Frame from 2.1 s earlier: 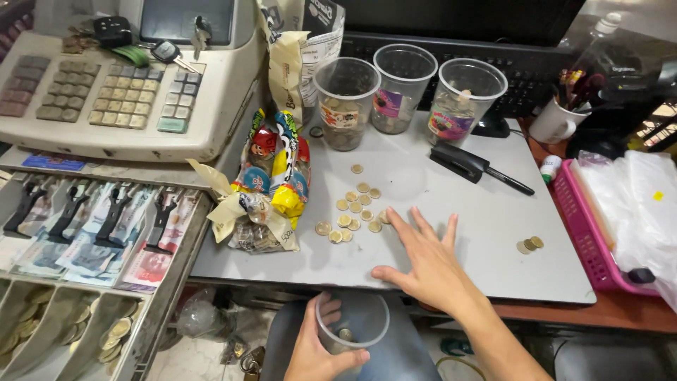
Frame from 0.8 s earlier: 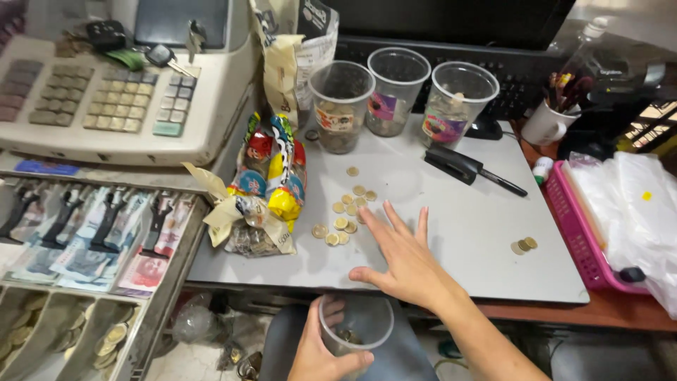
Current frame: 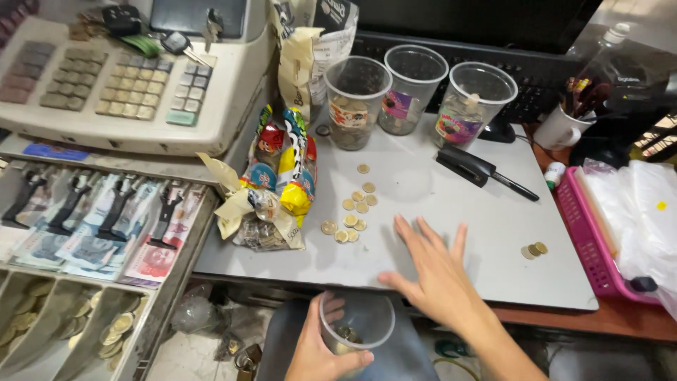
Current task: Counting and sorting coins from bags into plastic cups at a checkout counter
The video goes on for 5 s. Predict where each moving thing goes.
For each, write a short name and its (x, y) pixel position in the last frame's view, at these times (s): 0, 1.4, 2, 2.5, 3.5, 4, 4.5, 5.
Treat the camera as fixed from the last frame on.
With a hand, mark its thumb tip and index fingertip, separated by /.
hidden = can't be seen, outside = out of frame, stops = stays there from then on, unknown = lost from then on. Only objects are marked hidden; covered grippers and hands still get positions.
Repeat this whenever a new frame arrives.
clear plastic cup: (357, 323) (359, 319) (362, 327) (365, 328) (360, 328) (352, 327) (336, 329) (333, 328)
coin: (368, 187) (368, 187) (368, 187) (368, 187) (376, 302) hidden hidden hidden
coin: (357, 196) (357, 196) (357, 196) (357, 196) (357, 196) (387, 275) hidden hidden
left hand: (370, 357)/(331, 293) (358, 343)/(335, 295) (375, 359)/(337, 295) (380, 358)/(339, 297) (380, 358)/(336, 298) (372, 356)/(327, 297) (364, 356)/(320, 297) (357, 356)/(312, 297)
right hand: (378, 278)/(397, 219) (368, 253)/(367, 201) (359, 226)/(356, 178) (433, 287)/(422, 234) (387, 371)/(384, 299) (383, 355)/(381, 288) (355, 345)/(355, 282) (326, 325)/(328, 256)

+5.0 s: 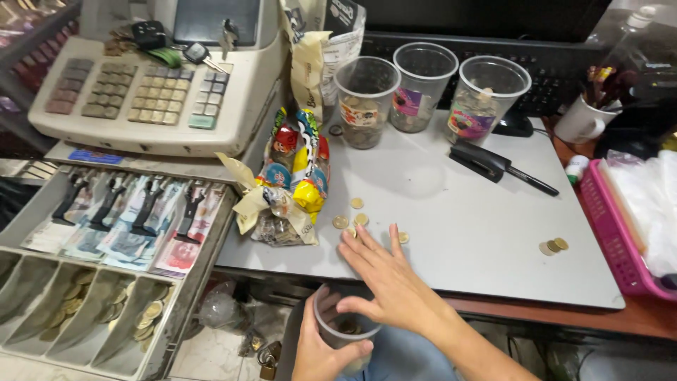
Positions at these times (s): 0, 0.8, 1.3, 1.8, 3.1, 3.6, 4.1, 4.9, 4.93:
clear plastic cup: (347, 319) (349, 317) (349, 320) (346, 315) (364, 322) (351, 321) (348, 323) (336, 354) (336, 356)
left hand: (369, 346)/(327, 289) (369, 345)/(330, 290) (371, 347)/(329, 289) (365, 346)/(324, 289) (383, 354)/(342, 294) (373, 352)/(333, 292) (366, 354)/(331, 295) (346, 375)/(348, 327) (345, 373)/(348, 328)
right hand: (339, 314)/(339, 248) (356, 346)/(348, 280) (349, 313)/(347, 250) (350, 330)/(338, 269) (381, 311)/(389, 243) (345, 325)/(345, 251) (349, 345)/(352, 278) outside outside

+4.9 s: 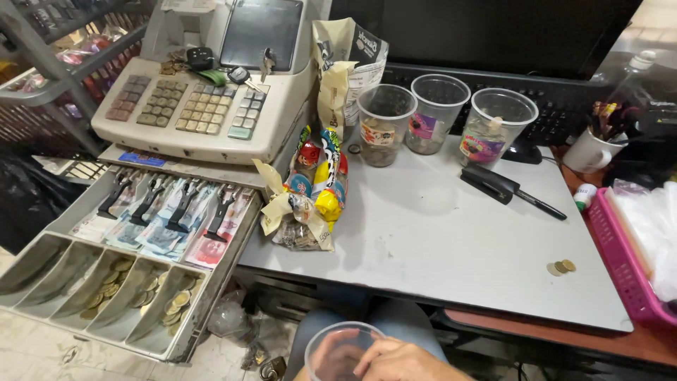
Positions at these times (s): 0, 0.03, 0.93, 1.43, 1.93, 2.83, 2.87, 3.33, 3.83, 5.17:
clear plastic cup: (345, 356) (345, 357) (329, 342) (287, 330) (239, 316) (170, 309) (169, 306) (185, 286) (193, 291) (174, 287)
cash register drawer: (129, 256) (129, 256) (124, 258) (178, 204) (216, 181) stops
clear and green bag of coins: hidden hidden hidden hidden (193, 329) (193, 329) (193, 329) (193, 329) (193, 329) (139, 310)
left hand: (354, 378)/(357, 333) (353, 377)/(356, 335) (125, 338)/(63, 294) (213, 240)/(159, 201) (241, 336)/(251, 296) (192, 314)/(179, 327) (191, 310)/(178, 323) (194, 294)/(191, 296) (198, 300)/(200, 298) (175, 330)/(168, 325)
right hand: (375, 379)/outside outside (350, 369)/(356, 378) unknown

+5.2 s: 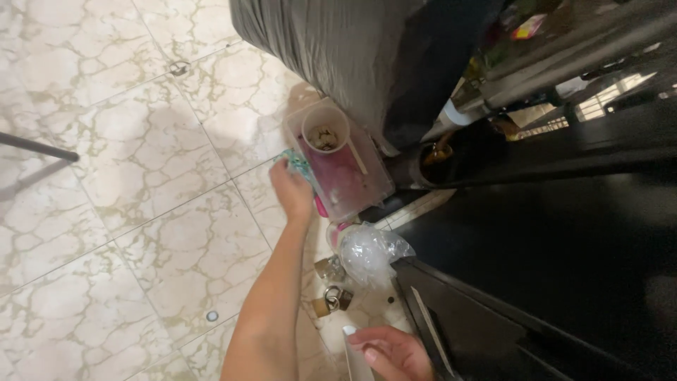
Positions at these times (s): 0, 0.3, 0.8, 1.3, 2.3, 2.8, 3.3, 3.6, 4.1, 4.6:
knotted cream bag of coins: hidden hidden hidden hidden hidden hidden hidden hidden (260, 351) (293, 259)
yellow and red snack bag of coins: hidden hidden hidden hidden hidden hidden hidden hidden (359, 266) (370, 162)
left hand: (294, 178)/(291, 164) (278, 282)/(269, 268) outside unknown
right hand: (364, 353)/(355, 338) (351, 369)/(343, 352) unknown

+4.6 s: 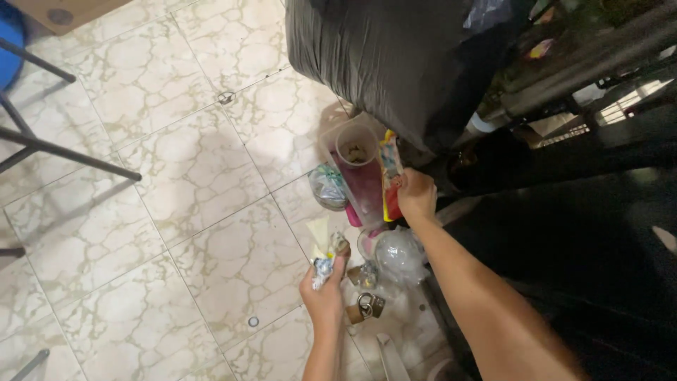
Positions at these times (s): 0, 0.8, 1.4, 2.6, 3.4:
knotted cream bag of coins: (329, 257) (323, 263) (364, 215) (504, 379) hidden
yellow and red snack bag of coins: (391, 175) (381, 186) (372, 175) stops
left hand: (340, 257)/(338, 261) (335, 269)/(334, 270) (385, 230)/(352, 209) outside outside
right hand: (406, 181)/(406, 185) (406, 187)/(396, 175) (359, 231)/(376, 230) outside unknown

